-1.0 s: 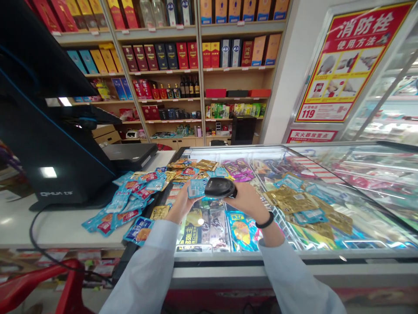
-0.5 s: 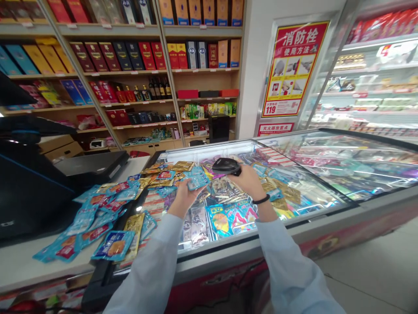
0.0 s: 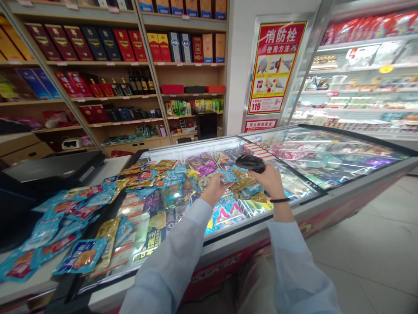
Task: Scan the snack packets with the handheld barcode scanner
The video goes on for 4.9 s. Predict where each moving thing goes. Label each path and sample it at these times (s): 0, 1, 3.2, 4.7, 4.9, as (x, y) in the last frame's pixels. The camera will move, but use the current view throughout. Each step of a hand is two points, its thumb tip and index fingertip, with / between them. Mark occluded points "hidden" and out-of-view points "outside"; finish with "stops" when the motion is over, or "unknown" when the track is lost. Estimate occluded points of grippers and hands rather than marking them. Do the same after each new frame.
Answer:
black handheld barcode scanner: (250, 163) (266, 174) (187, 176) (181, 186) (196, 177)
light blue snack packet: (227, 177) (244, 173) hidden hidden hidden
gold snack packet: (106, 237) (106, 237) hidden (154, 192) (170, 185)
left hand: (225, 177)/(224, 171) (246, 181)/(241, 172) unknown
right hand: (249, 170)/(254, 172) (265, 181)/(270, 185) (187, 184)/(192, 181) (185, 193)/(190, 187) (199, 185)/(203, 181)

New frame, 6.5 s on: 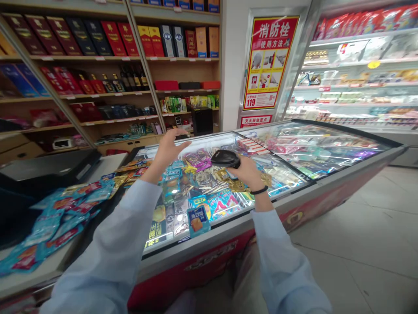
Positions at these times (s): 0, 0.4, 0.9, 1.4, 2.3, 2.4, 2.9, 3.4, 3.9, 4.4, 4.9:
black handheld barcode scanner: (225, 159) (204, 172) (197, 175) (190, 163) (184, 170) (185, 171) (182, 173) (183, 171) (191, 168) (247, 149) (269, 160)
blue snack packet with dark front: (198, 220) (198, 220) (189, 205) (164, 183) (163, 173) (163, 173) (163, 172) (159, 170) (166, 172) (217, 159) (240, 162)
left hand: (189, 141)/(186, 133) (181, 204)/(193, 203) (187, 218)/(192, 200) (166, 184)/(169, 180) (163, 180)/(162, 180) (165, 181)/(163, 182) (166, 181)/(166, 181) (163, 178)/(162, 179) (168, 178)/(166, 177) (218, 165)/(214, 163) (236, 166)/(232, 160)
right hand: (226, 166)/(230, 164) (206, 179)/(211, 178) (200, 181)/(204, 180) (191, 172)/(193, 167) (184, 179)/(187, 177) (184, 179)/(187, 177) (182, 180)/(184, 178) (184, 179)/(188, 178) (192, 174)/(196, 173) (245, 156)/(248, 160) (267, 166)/(268, 169)

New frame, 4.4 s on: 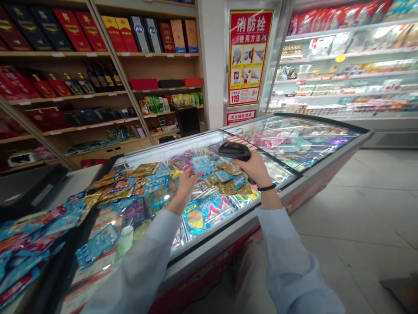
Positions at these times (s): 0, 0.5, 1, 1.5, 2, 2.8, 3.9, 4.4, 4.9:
black handheld barcode scanner: (234, 152) (257, 160) (249, 160) (174, 174) (158, 187) (162, 185) (156, 189) (158, 183) (176, 173)
blue snack packet with dark front: (203, 166) (229, 165) (229, 167) hidden hidden hidden hidden hidden hidden
light blue snack packet: (98, 245) (98, 245) (98, 245) (98, 245) (106, 238) (144, 198) (130, 193) (134, 190) (137, 188)
left hand: (205, 171)/(200, 169) (225, 169)/(220, 163) (212, 166)/(210, 161) (104, 223)/(103, 211) (110, 243)/(108, 226) (146, 203)/(144, 198) (138, 198)/(140, 198) (139, 197)/(138, 196) (144, 196)/(139, 191)
right hand: (233, 160)/(236, 163) (256, 166)/(257, 169) (247, 168)/(249, 170) (176, 184)/(178, 177) (162, 197)/(163, 191) (163, 193)/(166, 187) (159, 199)/(161, 197) (158, 195)/(162, 191) (177, 183)/(181, 178)

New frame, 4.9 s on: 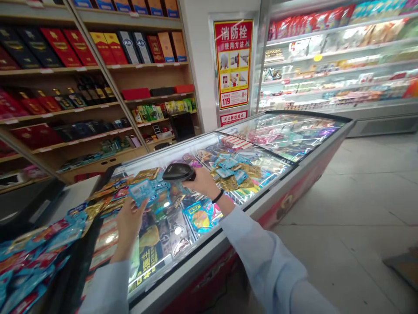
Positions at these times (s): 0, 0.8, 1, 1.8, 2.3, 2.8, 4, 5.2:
black handheld barcode scanner: (179, 173) (247, 152) (251, 153) (217, 157) (168, 185) stops
light blue snack packet: (142, 192) (227, 170) (229, 170) hidden hidden hidden hidden hidden
light blue snack packet: hidden hidden hidden hidden hidden hidden (136, 212) (132, 197)
left hand: (149, 199)/(143, 195) (224, 176)/(222, 170) (222, 176)/(221, 171) (169, 180)/(171, 179) (129, 211)/(126, 206) (131, 215)/(127, 205) (137, 220)/(124, 217) (123, 198)/(122, 193)
right hand: (181, 181)/(185, 177) (246, 158)/(247, 160) (249, 158)/(251, 160) (215, 165)/(220, 164) (170, 191)/(171, 181) (171, 192)/(174, 183) (169, 197)/(172, 188) (171, 194)/(172, 185)

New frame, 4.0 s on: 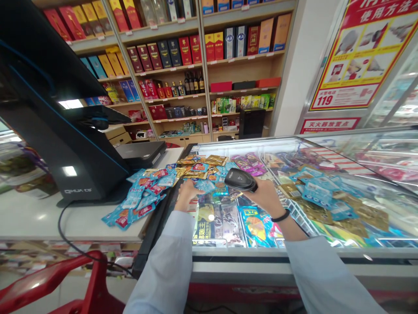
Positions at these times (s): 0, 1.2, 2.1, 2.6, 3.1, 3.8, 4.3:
black handheld barcode scanner: (241, 181) (246, 179) (246, 178) (263, 172) (399, 182) (395, 197) (336, 178)
light blue snack packet: (204, 186) (210, 173) (207, 172) (221, 170) (326, 177) (331, 189) hidden
left hand: (204, 193)/(196, 185) (207, 172)/(203, 166) (205, 171)/(201, 166) (219, 171)/(212, 163) (326, 179)/(315, 161) (333, 190)/(327, 185) (248, 159)/(249, 156)
right hand: (241, 189)/(244, 181) (246, 187)/(247, 179) (248, 187)/(248, 178) (265, 181)/(268, 174) (397, 195)/(396, 189) (391, 207)/(399, 210) (334, 188)/(339, 188)

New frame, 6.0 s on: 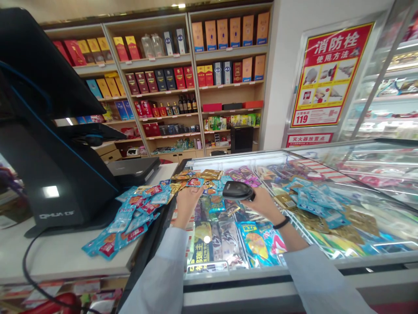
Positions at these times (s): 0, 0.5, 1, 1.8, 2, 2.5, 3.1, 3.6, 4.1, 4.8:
black handheld barcode scanner: (238, 191) (242, 188) (243, 187) (240, 191) (240, 190) (241, 189) (272, 189) (354, 193) (396, 209) (293, 179)
gold snack packet: (193, 187) (204, 179) (205, 179) (207, 178) (207, 178) (207, 179) (232, 191) (310, 188) (326, 198) (323, 202)
left hand: (202, 187)/(201, 195) (201, 186)/(202, 186) (198, 187)/(201, 180) (199, 186)/(201, 180) (199, 186)/(202, 180) (199, 185)/(201, 180) (230, 193)/(226, 188) (316, 195)/(306, 188) (328, 216)/(324, 203) (238, 176)/(236, 171)
right hand: (240, 199)/(242, 197) (241, 197)/(243, 194) (242, 197)/(244, 193) (240, 199)/(241, 194) (240, 199)/(241, 192) (241, 199)/(242, 193) (278, 200)/(280, 194) (358, 207)/(359, 203) (399, 221)/(401, 219) (298, 191)/(298, 184)

